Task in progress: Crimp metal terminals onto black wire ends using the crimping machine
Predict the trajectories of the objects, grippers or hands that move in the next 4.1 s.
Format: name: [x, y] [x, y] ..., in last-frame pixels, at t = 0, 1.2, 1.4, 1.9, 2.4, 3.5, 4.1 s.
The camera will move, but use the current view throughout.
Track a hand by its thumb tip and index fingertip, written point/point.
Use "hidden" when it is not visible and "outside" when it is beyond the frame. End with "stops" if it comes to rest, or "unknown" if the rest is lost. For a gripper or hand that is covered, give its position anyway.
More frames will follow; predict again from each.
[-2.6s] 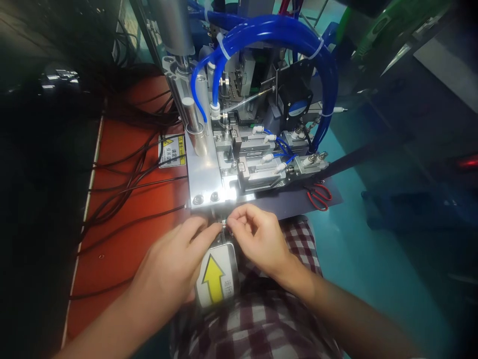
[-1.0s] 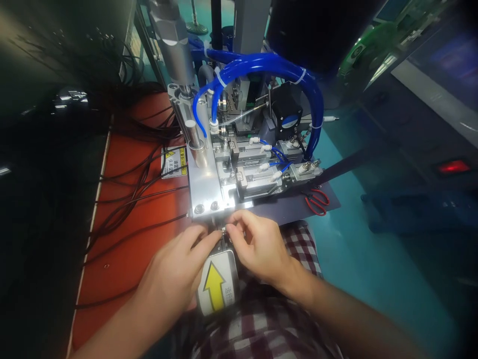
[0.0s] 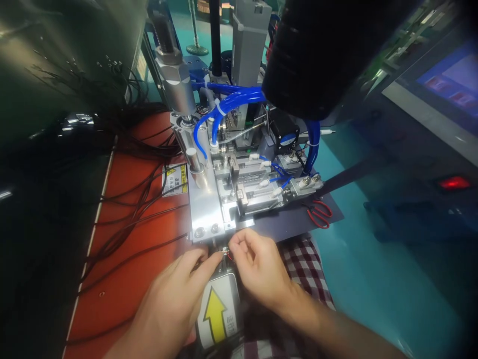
black cable with stripped end: [115, 326] [118, 328] [117, 327] [112, 337] [100, 341] [182, 278] [184, 279]
left hand: [194, 285]/[218, 257] [192, 287]/[217, 257] [190, 284]/[217, 257] [192, 281]/[217, 257] [189, 269]/[214, 258] [144, 286]/[170, 269] [141, 307]/[174, 267]
right hand: [234, 246]/[234, 256] [237, 255]/[235, 267] [232, 253]/[237, 258] [232, 244]/[235, 260] [230, 245]/[236, 258] stops

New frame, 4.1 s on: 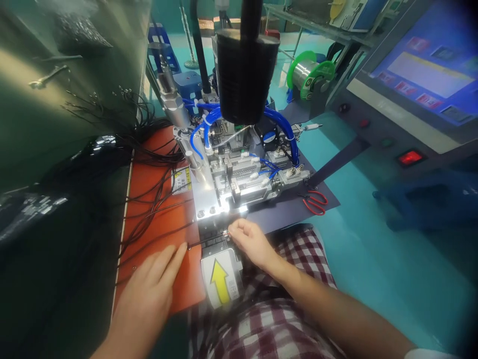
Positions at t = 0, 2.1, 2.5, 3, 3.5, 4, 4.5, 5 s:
black cable with stripped end: [191, 246] hidden hidden [161, 238] stops
black cable with stripped end: hidden [104, 313] [174, 257] [169, 266] [133, 302] [148, 295] stops
left hand: [163, 275]/[185, 246] [95, 325]/[126, 301] [162, 263]/[172, 259] [157, 243]/[160, 240] [213, 271]/[219, 264] [227, 257]/[233, 251] [229, 255]/[228, 256] [231, 256]/[227, 255]

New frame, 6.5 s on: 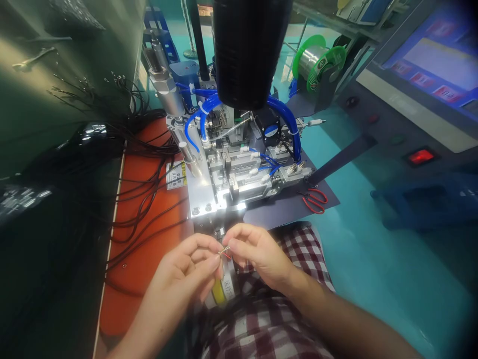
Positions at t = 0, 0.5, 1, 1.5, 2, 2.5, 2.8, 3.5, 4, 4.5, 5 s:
black cable with stripped end: [132, 294] [133, 294] [132, 302] [129, 304] [129, 306] [129, 305] [129, 306] [129, 304] [129, 305] stops
left hand: [223, 254]/[219, 256] [227, 258]/[223, 261] [228, 255]/[220, 265] [221, 250]/[216, 261] [219, 247]/[215, 258] [220, 248]/[216, 259] [216, 246]/[214, 260] [217, 245]/[214, 262] [214, 247]/[212, 263] [216, 243]/[212, 262] [223, 251]/[216, 262]
right hand: [225, 243]/[225, 246] [225, 246]/[232, 257] [221, 247]/[226, 254] [229, 252]/[223, 256] [230, 249]/[228, 255] [224, 250]/[227, 253] [219, 251]/[227, 255] [217, 251]/[225, 255] [223, 254]/[226, 263] [225, 241]/[228, 247] [220, 248]/[228, 255]

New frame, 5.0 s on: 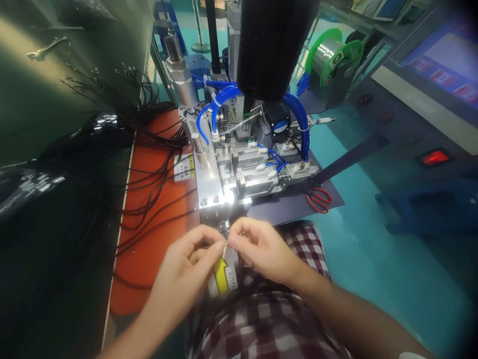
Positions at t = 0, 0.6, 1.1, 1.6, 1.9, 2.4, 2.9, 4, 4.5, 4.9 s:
black cable with stripped end: [139, 287] [145, 267] [142, 272] [141, 275] [142, 276] [144, 278] [148, 275] [146, 265] stops
left hand: [230, 241]/[222, 252] [220, 235]/[225, 233] [231, 236]/[229, 236] [231, 239]/[226, 245] [233, 242]/[230, 245] [230, 230]/[221, 237] [228, 237]/[225, 240] [210, 237]/[224, 228] stops
right hand: [226, 239]/[234, 246] [234, 220]/[241, 228] [230, 227]/[239, 236] [229, 235]/[238, 243] [234, 240]/[240, 252] [230, 232]/[236, 239] [230, 231]/[235, 238] [231, 221]/[234, 228] stops

